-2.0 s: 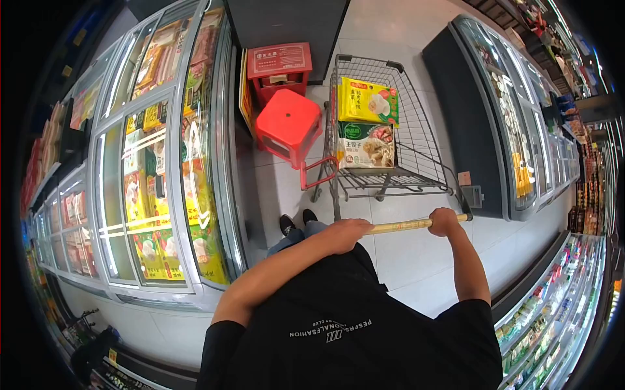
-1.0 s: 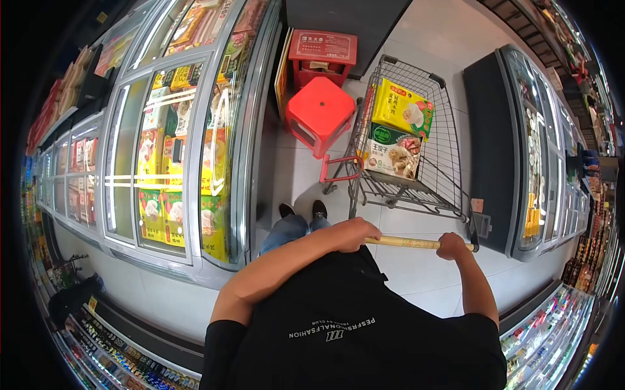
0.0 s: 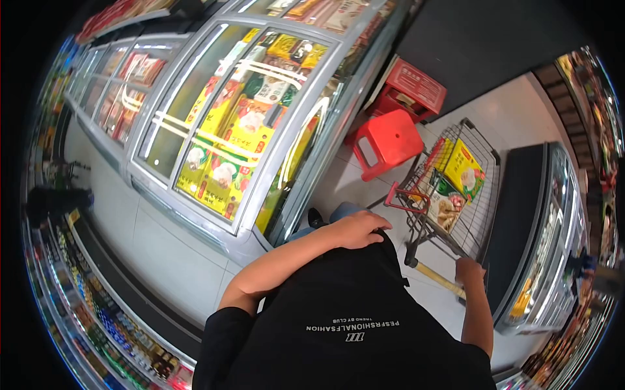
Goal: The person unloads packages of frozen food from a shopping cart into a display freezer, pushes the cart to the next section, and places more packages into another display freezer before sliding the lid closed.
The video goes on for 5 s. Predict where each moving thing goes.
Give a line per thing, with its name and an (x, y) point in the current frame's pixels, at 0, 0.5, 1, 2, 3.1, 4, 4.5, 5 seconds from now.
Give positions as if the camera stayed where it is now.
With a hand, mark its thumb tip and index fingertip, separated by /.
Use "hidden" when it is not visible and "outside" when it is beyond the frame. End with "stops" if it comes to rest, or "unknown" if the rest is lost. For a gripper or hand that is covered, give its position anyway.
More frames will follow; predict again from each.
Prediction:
sliding glass freezer lid: (249, 122) (249, 122) (245, 125) (205, 102) (196, 89) (204, 80) stops
left hand: (381, 238)/(388, 227) (283, 164)/(264, 146) (269, 126)/(265, 125) (207, 102)/(208, 102) (200, 97)/(197, 99) (343, 160)/(338, 155) (439, 190)/(438, 182) (437, 204)/(423, 186)
right hand: (459, 276)/(460, 270) (301, 121)/(290, 113) (273, 112)/(266, 110) (212, 89)/(212, 89) (210, 104)/(207, 94) (367, 155)/(366, 140) (450, 200)/(453, 200) (448, 219)/(453, 227)

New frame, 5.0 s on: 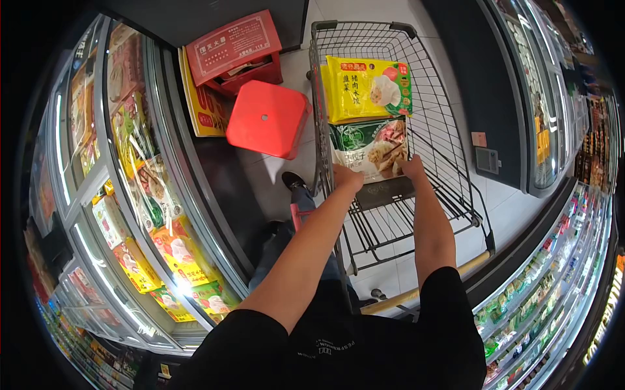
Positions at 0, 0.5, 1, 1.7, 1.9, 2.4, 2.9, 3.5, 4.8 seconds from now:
green and white dumpling bag: (370, 149) (378, 150) (403, 159) (176, 223) (155, 240) (131, 273) (138, 220) (142, 200) (147, 197)
left hand: (363, 174)/(330, 164) (352, 168)/(345, 165) (382, 195)/(370, 182) (182, 303)/(159, 293) (163, 314)/(147, 306) (146, 320)/(141, 320) (142, 254)/(143, 259) (143, 226)/(144, 235) (249, 320)/(238, 311)
right hand: (396, 161)/(410, 160) (398, 154)/(404, 155) (429, 166)/(430, 164) (184, 228)/(193, 209) (149, 256)/(153, 240) (106, 278)/(103, 263) (117, 213)/(117, 205) (125, 198)/(123, 185) (234, 295)/(227, 288)

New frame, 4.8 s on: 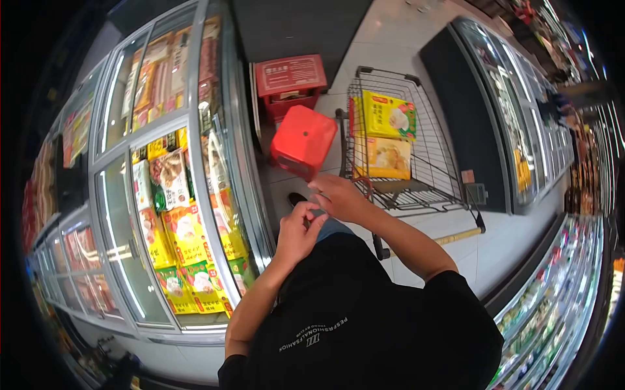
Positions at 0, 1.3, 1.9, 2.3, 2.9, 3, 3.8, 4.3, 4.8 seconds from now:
left hand: (324, 217)/(316, 209) (373, 136)/(369, 131) (373, 167)/(359, 160) (374, 165)/(361, 161) (377, 159)/(360, 153) (380, 153)/(361, 144) (381, 138)/(361, 129) (380, 140)/(359, 133) (375, 143)/(358, 128)
right hand: (316, 197)/(314, 187) (414, 153)/(419, 152) (406, 169)/(412, 165) (408, 168)/(414, 164) (408, 166)/(413, 160) (408, 166)/(413, 160) (405, 140)/(417, 138) (401, 143)/(413, 143) (405, 140)/(415, 141)

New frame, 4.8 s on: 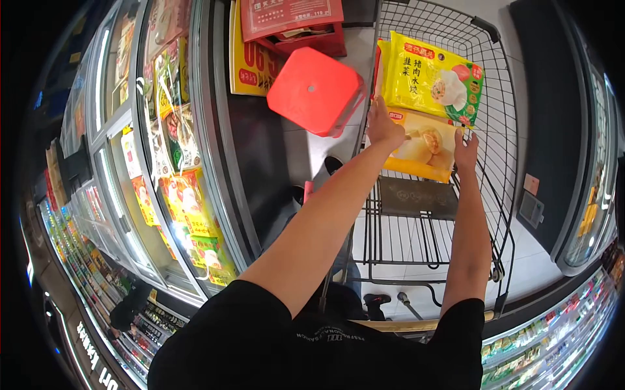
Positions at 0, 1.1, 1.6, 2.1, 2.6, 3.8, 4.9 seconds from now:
yellow and green dumpling bag: (435, 80) (448, 83) (459, 85) (409, 99) (274, 145) (153, 251) (174, 202)
left hand: (399, 128)/(376, 97) (423, 99)/(412, 90) (432, 115)/(418, 88) (336, 154)/(326, 108) (210, 266)/(177, 198) (168, 313)/(155, 293) (177, 237)/(173, 231)
right hand: (457, 130)/(473, 134) (478, 125)/(481, 125) (483, 143)/(489, 140) (464, 169)/(481, 161) (368, 240)/(392, 229) (135, 283)/(127, 270) (155, 196)/(151, 190)

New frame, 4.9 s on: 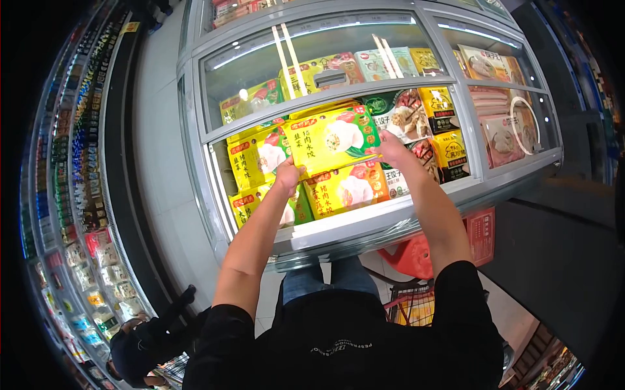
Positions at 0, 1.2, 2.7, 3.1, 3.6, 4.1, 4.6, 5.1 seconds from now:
yellow and green dumpling bag: (332, 138) (328, 134) (324, 122) stops
left hand: (305, 168)/(305, 152) (299, 164)/(293, 151) (357, 335)/(356, 330) (389, 371)/(393, 366) (424, 363)/(436, 350) (436, 313)/(441, 299) (433, 301)/(436, 292) (438, 314)/(442, 309)
right hand: (370, 150)/(375, 140) (370, 154)/(376, 144) (391, 350)/(394, 352) (411, 376)/(412, 377) (428, 353)/(429, 354) (430, 328)/(432, 332) (431, 326)/(431, 327) (429, 337)/(431, 339)

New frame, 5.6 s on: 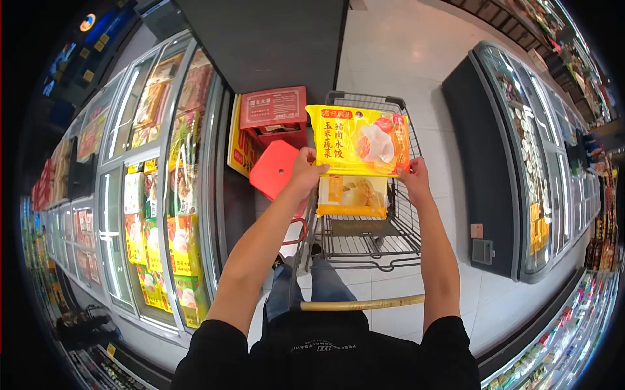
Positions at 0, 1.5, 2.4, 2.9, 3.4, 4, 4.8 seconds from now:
yellow and orange dumpling bag: (359, 141) (117, 274) (134, 273) (140, 253) (144, 240) (139, 246) (145, 248)
left hand: (326, 170)/(318, 160) (135, 303)/(126, 297) (157, 304)/(152, 295) (156, 279)/(150, 276) (157, 262)/(150, 263) (154, 269)/(144, 269) (159, 268)/(150, 270)
right hand: (398, 171)/(406, 166) (128, 241)/(124, 232) (150, 253)/(147, 242) (155, 229)/(153, 220) (158, 211)/(154, 206) (154, 222)/(148, 216) (157, 223)/(152, 216)

